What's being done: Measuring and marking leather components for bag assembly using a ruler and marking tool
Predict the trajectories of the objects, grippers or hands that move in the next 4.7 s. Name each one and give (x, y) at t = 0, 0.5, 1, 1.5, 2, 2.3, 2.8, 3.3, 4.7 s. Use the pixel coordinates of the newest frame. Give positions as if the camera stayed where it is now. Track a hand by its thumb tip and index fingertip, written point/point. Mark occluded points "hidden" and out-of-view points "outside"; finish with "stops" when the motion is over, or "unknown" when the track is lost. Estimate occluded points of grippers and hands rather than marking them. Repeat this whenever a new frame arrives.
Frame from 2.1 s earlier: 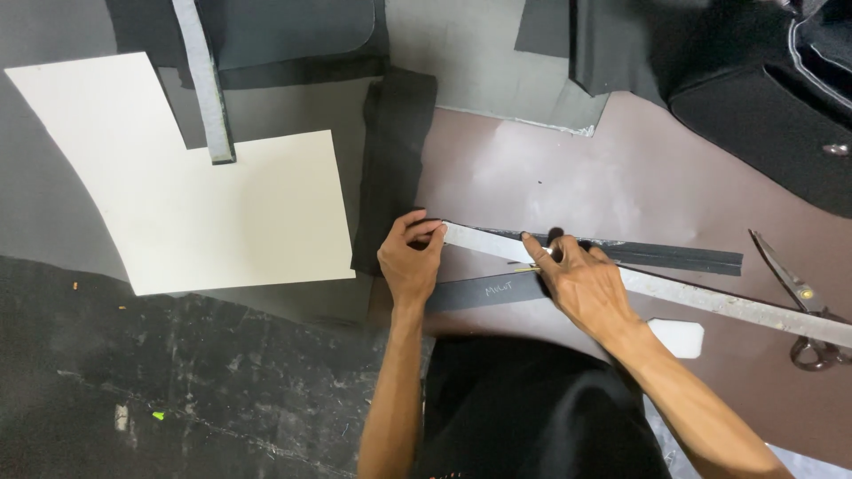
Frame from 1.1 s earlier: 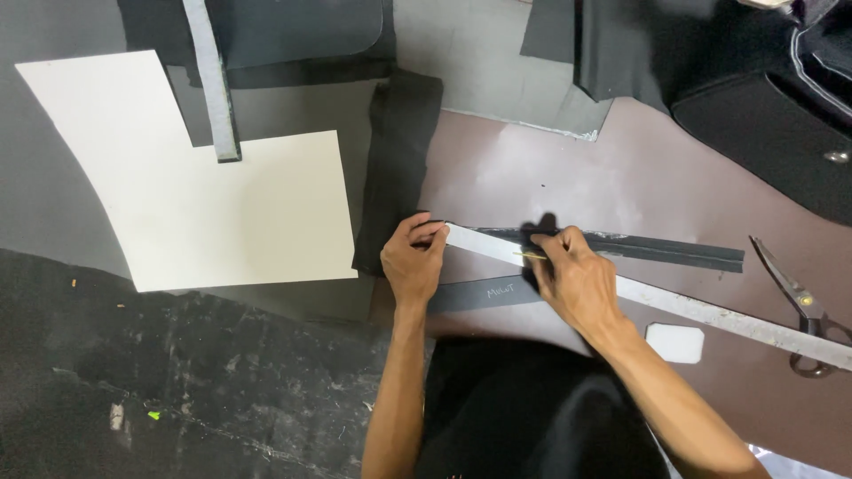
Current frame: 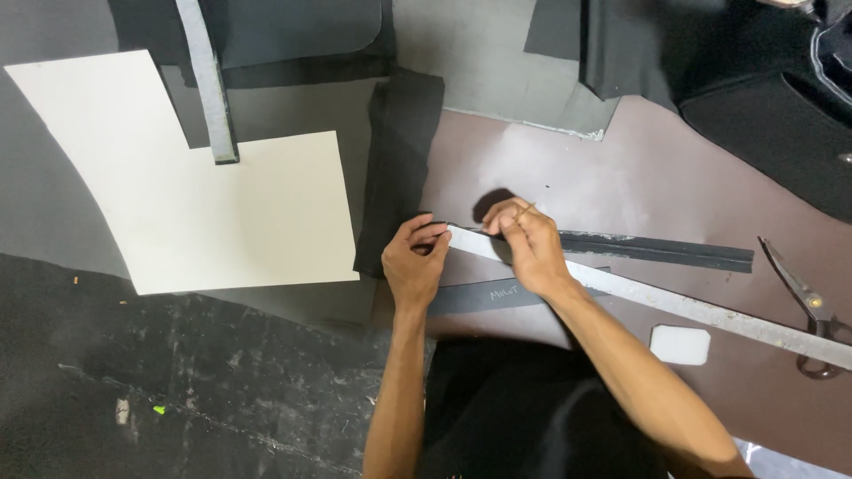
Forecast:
long steel ruler: (671, 303) (678, 310) (714, 333) (743, 363) outside (848, 396) (784, 364) (753, 369) (746, 366)
thin gold marking pen: (516, 216) (576, 259) (609, 281) (619, 310) (791, 342) (798, 347) (700, 312) (671, 318) (652, 310)
long black zipper strip: (602, 245) (601, 248) (597, 251) (597, 270) (457, 282) (444, 222) (455, 190) stops
left hand: (449, 235)/(433, 217) (427, 242)/(437, 222) (449, 249)/(458, 235) (496, 247)/(516, 232) (494, 297)/(492, 289) (522, 230)/(515, 215) (522, 218)/(528, 227) (509, 243)/(540, 236) (501, 248)/(544, 241)
right hand: (499, 216)/(487, 228) (575, 289)/(575, 266) (599, 294)/(604, 287) (605, 318)/(612, 311) (748, 331)/(738, 318) (762, 339)/(758, 331) (676, 302)/(699, 301) (649, 304)/(668, 306) (631, 299)/(647, 304)

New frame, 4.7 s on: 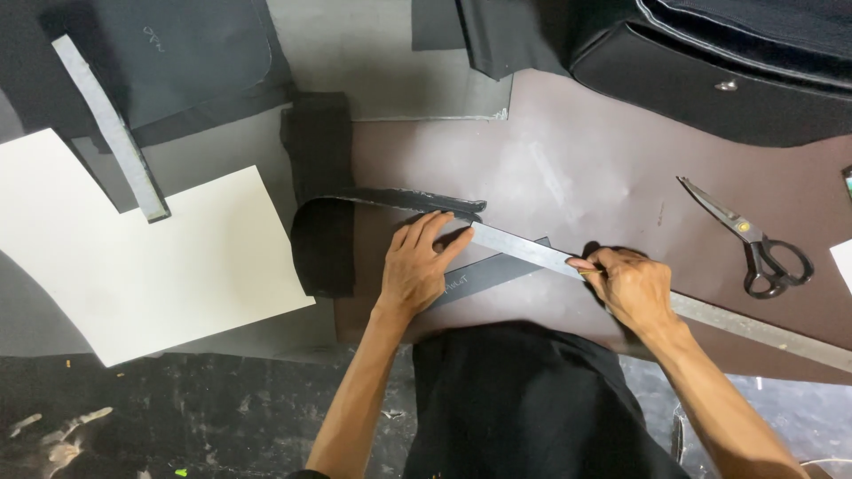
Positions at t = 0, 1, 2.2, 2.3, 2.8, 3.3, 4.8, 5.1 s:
long steel ruler: (682, 305) (693, 284) (694, 278) (693, 278) (694, 278) (694, 287) (693, 274) (692, 272)
thin gold marking pen: (595, 270) (601, 259) (602, 254) (602, 254) (602, 254) (608, 257) (621, 232) (545, 225)
left hand: (436, 244)/(474, 228) (455, 251)/(478, 233) (456, 250)/(478, 230) (455, 250)/(478, 230) (453, 251)/(477, 229) (463, 253)/(476, 231) stops
right hand: (574, 264)/(591, 265) (581, 251)/(601, 253) (582, 247)/(601, 248) (582, 247)/(602, 249) (581, 247)/(601, 249) (584, 253)/(600, 256) (598, 233)/(610, 230) (542, 220)/(525, 226)

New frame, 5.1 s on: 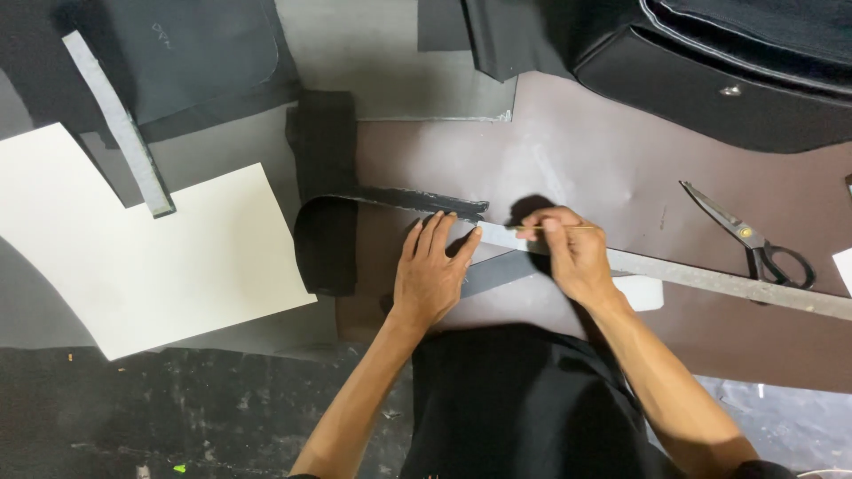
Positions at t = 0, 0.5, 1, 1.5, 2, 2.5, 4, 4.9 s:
long steel ruler: (695, 277) (694, 277) (693, 277) (693, 276) (696, 280) (696, 279) (753, 250) (753, 250)
thin gold marking pen: (549, 228) (513, 213) (510, 212) (510, 211) (551, 200) (598, 254) (620, 227) (639, 231)
long black zipper strip: (383, 196) (383, 196) (383, 196) (383, 196) (383, 196) (387, 197) (465, 246) (488, 229)
left hand: (469, 255)/(479, 230) (468, 256)/(479, 230) (468, 255)/(478, 230) (469, 255)/(479, 230) (468, 254)/(478, 230) (463, 245)/(470, 226) (556, 255)/(569, 243) (398, 228)/(395, 227)
right hand: (546, 222)/(528, 228) (488, 219)/(488, 217) (484, 219)/(484, 217) (485, 216)/(486, 217) (530, 206)/(526, 207) (596, 281)/(597, 247) (591, 241)/(592, 226) (614, 238)/(609, 238)

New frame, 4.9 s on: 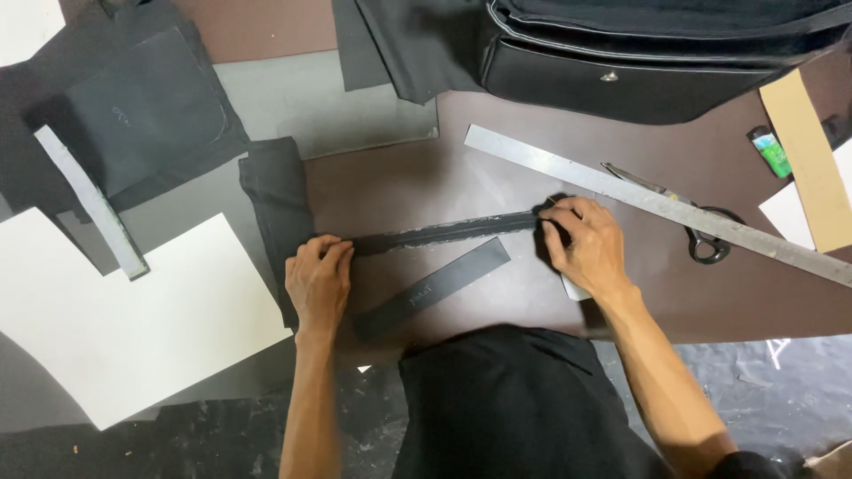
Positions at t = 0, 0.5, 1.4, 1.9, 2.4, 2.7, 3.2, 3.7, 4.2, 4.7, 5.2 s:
long black zipper strip: (433, 234) (435, 226) (412, 233) stops
dark leather strip with handwriting: (431, 290) (431, 290) (431, 290) (435, 282) (438, 280) (449, 269) (459, 279) (455, 269) (443, 248) stops
left hand: (350, 247)/(348, 247) (355, 233)/(346, 234) (320, 243)/(317, 246) (456, 288)/(445, 258) (468, 283)/(459, 256) (469, 276)/(466, 251) (477, 279)/(470, 273) (484, 275)/(478, 266) (447, 253)/(443, 241) (442, 250)/(438, 240) (434, 250)/(429, 241)
right hand: (547, 222)/(542, 222) (545, 217)/(550, 218) (527, 221)/(525, 222) (536, 278)/(540, 253) (506, 276)/(515, 242) (498, 272)/(509, 256) (503, 272)/(505, 258) (536, 251)/(537, 247) (532, 245)/(544, 232) (534, 238)/(536, 238) (531, 236)/(531, 236)

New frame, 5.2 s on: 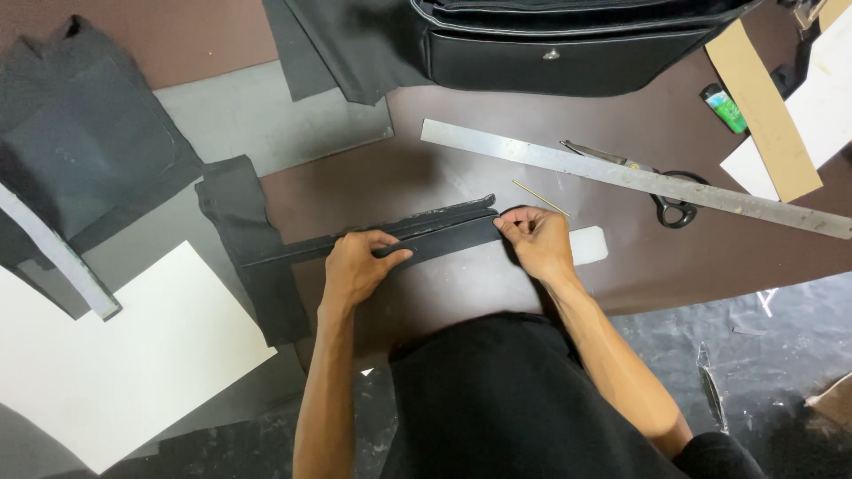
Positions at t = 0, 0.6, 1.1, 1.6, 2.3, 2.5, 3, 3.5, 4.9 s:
dark leather strip with handwriting: (410, 249) (418, 247) (436, 263) (437, 259) (435, 265) (435, 268) (444, 267) (433, 265) (412, 262)
left hand: (404, 253)/(399, 244) (400, 259)/(394, 250) (400, 269)/(402, 250) (401, 262)/(406, 252) (406, 279)/(405, 259) (394, 284)/(392, 268) (469, 278)/(470, 244) (425, 274)/(419, 259) (347, 278)/(321, 269)
right hand: (500, 226)/(501, 226) (505, 228)/(509, 228) (519, 241)/(529, 231) (524, 234)/(526, 231) (522, 254)/(519, 258) (522, 250)/(520, 254) (518, 262)/(520, 262) (513, 250)/(517, 234) (503, 238)/(528, 228)

